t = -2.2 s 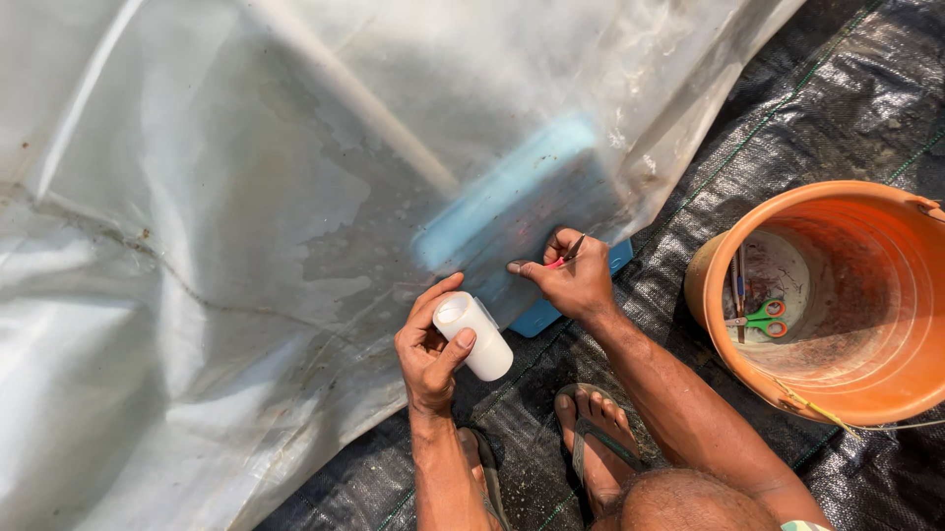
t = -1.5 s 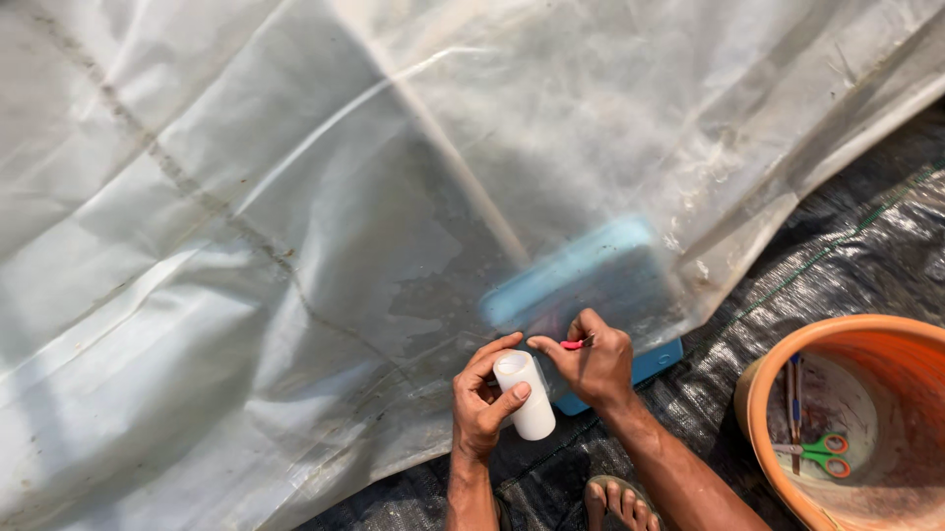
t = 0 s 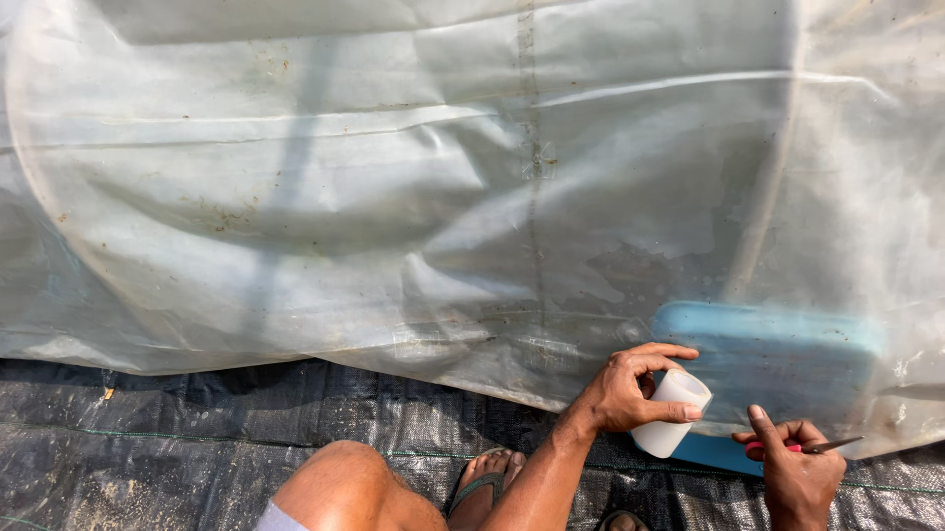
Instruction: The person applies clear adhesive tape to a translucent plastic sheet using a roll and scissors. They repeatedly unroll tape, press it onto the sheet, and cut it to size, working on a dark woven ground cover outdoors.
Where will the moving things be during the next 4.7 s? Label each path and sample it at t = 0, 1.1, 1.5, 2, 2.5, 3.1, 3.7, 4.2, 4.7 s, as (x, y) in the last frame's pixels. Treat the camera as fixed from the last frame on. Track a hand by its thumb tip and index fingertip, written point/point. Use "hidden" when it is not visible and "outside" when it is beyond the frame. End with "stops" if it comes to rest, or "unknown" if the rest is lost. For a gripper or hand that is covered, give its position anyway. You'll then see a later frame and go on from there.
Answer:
roll of clear tape: (670, 412) (685, 328) (587, 278) (584, 266) (622, 285) (679, 343) (738, 404) (876, 402) (890, 424)
red-handled scissors: (800, 447) (741, 341) (718, 300) (739, 302) (714, 351) (713, 446) outside outside outside
left hand: (697, 419)/(688, 384) (693, 337)/(690, 285) (591, 260)/(586, 241) (574, 249)/(590, 234) (623, 277)/(621, 254) (690, 317)/(685, 288) (774, 407)/(761, 369) (932, 411)/(911, 372) outside/(925, 397)
right hand: (759, 410)/(762, 435) (713, 356)/(724, 340) (679, 289)/(682, 293) (686, 282)/(688, 287) (611, 281)/(616, 283) (616, 303)/(617, 300) (722, 506)/(719, 488) outside outside

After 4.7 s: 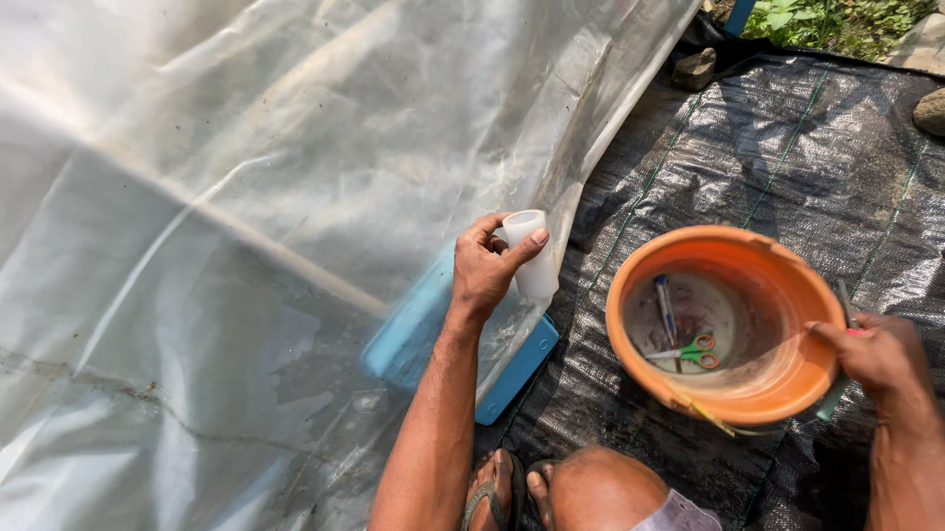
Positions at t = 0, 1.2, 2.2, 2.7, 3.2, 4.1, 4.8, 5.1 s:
roll of clear tape: (532, 255) (408, 315) (371, 309) (378, 317) (451, 306) (515, 270) (503, 266) (522, 291)
red-handled scissors: (849, 317) (542, 380) (571, 406) (608, 410) (684, 394) (702, 380) (687, 357) (654, 304)
orange plastic bucket: (725, 327) (790, 226) stops
blue plastic box: (461, 339) (432, 393) (455, 401) (504, 393) (598, 338) (611, 309) (594, 292) (543, 297)
left hand: (543, 236)/(526, 220) (409, 307)/(411, 275) (358, 302)/(369, 268) (364, 309)/(375, 270) (444, 296)/(449, 263) (503, 253)/(501, 235) (486, 252)/(490, 236) (514, 281)/(502, 261)
right hand: (819, 327)/(826, 328) (519, 377)/(526, 351) (548, 421)/(554, 414) (582, 400)/(580, 402) (668, 362)/(652, 383) (687, 348)/(670, 379) (662, 341)/(658, 355) (624, 302)/(609, 300)

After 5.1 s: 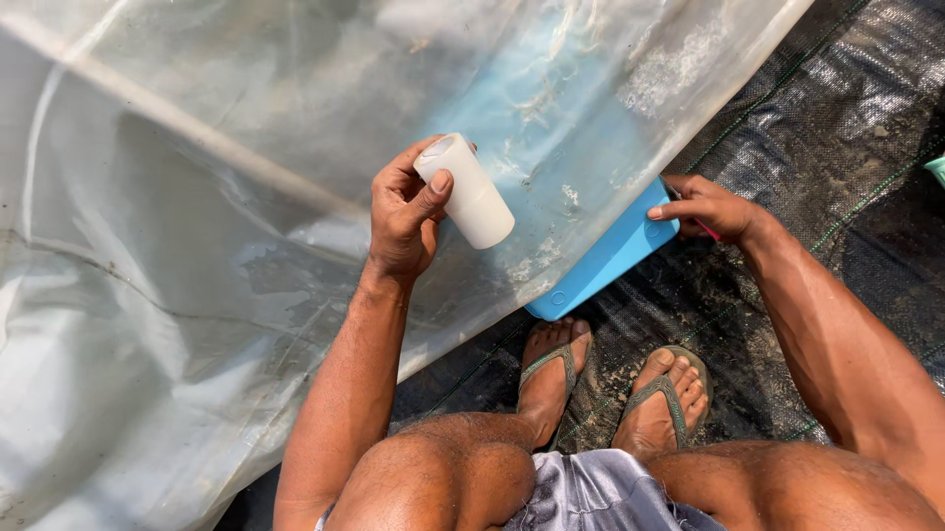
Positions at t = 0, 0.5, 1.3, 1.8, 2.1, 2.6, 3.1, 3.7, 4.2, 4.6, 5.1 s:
roll of clear tape: (465, 190) (458, 169) (478, 199) (442, 178) (431, 173) (461, 208) (458, 224) (445, 233) (474, 220) (473, 233) (495, 273)
red-handled scissors: (697, 220) (667, 208) (618, 189) (631, 150) (554, 152) (533, 148) (536, 111) (538, 101) (531, 103) (559, 128) (542, 225)
blue plastic box: (558, 184) (552, 171) (509, 171) stops
left hand: (445, 177)/(454, 140) (442, 152)/(440, 117) (463, 182)/(468, 153) (414, 157)/(433, 131) (397, 152)/(426, 131) (439, 190)/(472, 164) (446, 210)/(469, 184) (438, 221)/(458, 194) (470, 209)/(472, 182) (465, 231)/(460, 201) (496, 273)/(484, 241)
right hand: (654, 211)/(642, 202) (633, 197)/(660, 157) (594, 162)/(605, 153) (591, 158)/(616, 155) (507, 165)/(532, 132) (494, 194)/(543, 93) (489, 151)/(548, 106) (500, 130)/(548, 118) (490, 131)/(534, 107) (539, 121)/(529, 105) (505, 260)/(503, 245)

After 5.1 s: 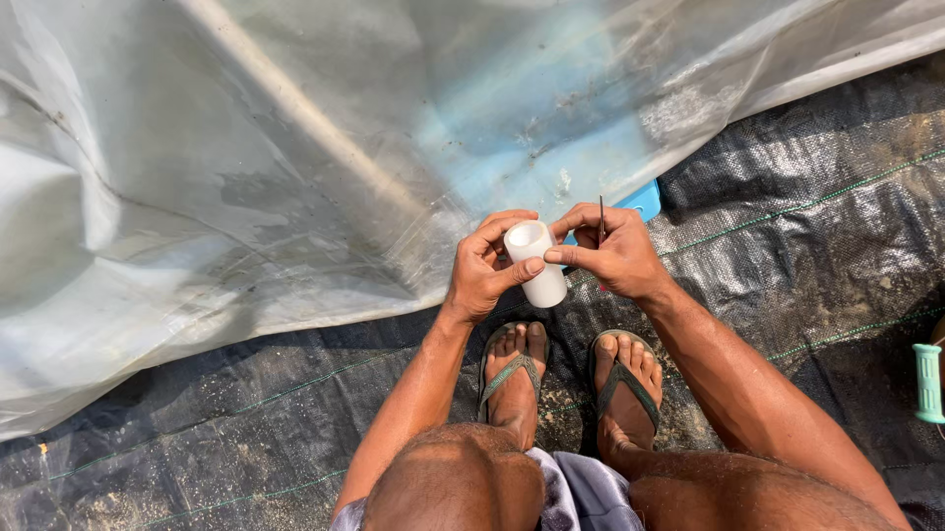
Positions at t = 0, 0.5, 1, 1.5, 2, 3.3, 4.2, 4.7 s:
roll of clear tape: (534, 263) (530, 258) (539, 261) (538, 251) (520, 244) (518, 240) (508, 226) (515, 224)
red-handled scissors: (601, 236) (602, 235) (604, 240) (607, 227) (604, 217) (604, 183) (599, 180) (597, 178)
left hand: (539, 265)/(534, 225) (533, 257)/(529, 222) (536, 266)/(540, 226) (543, 260)/(538, 219) (537, 237)/(504, 216) (538, 239)/(515, 208) (529, 211)/(495, 208) (541, 210)/(495, 213)
right hand: (548, 254)/(550, 236) (556, 242)/(556, 242) (559, 247)/(562, 242) (561, 232)/(568, 231) (561, 218)/(571, 217) (554, 193)/(571, 190) (555, 173)/(571, 180) (549, 170)/(574, 173)

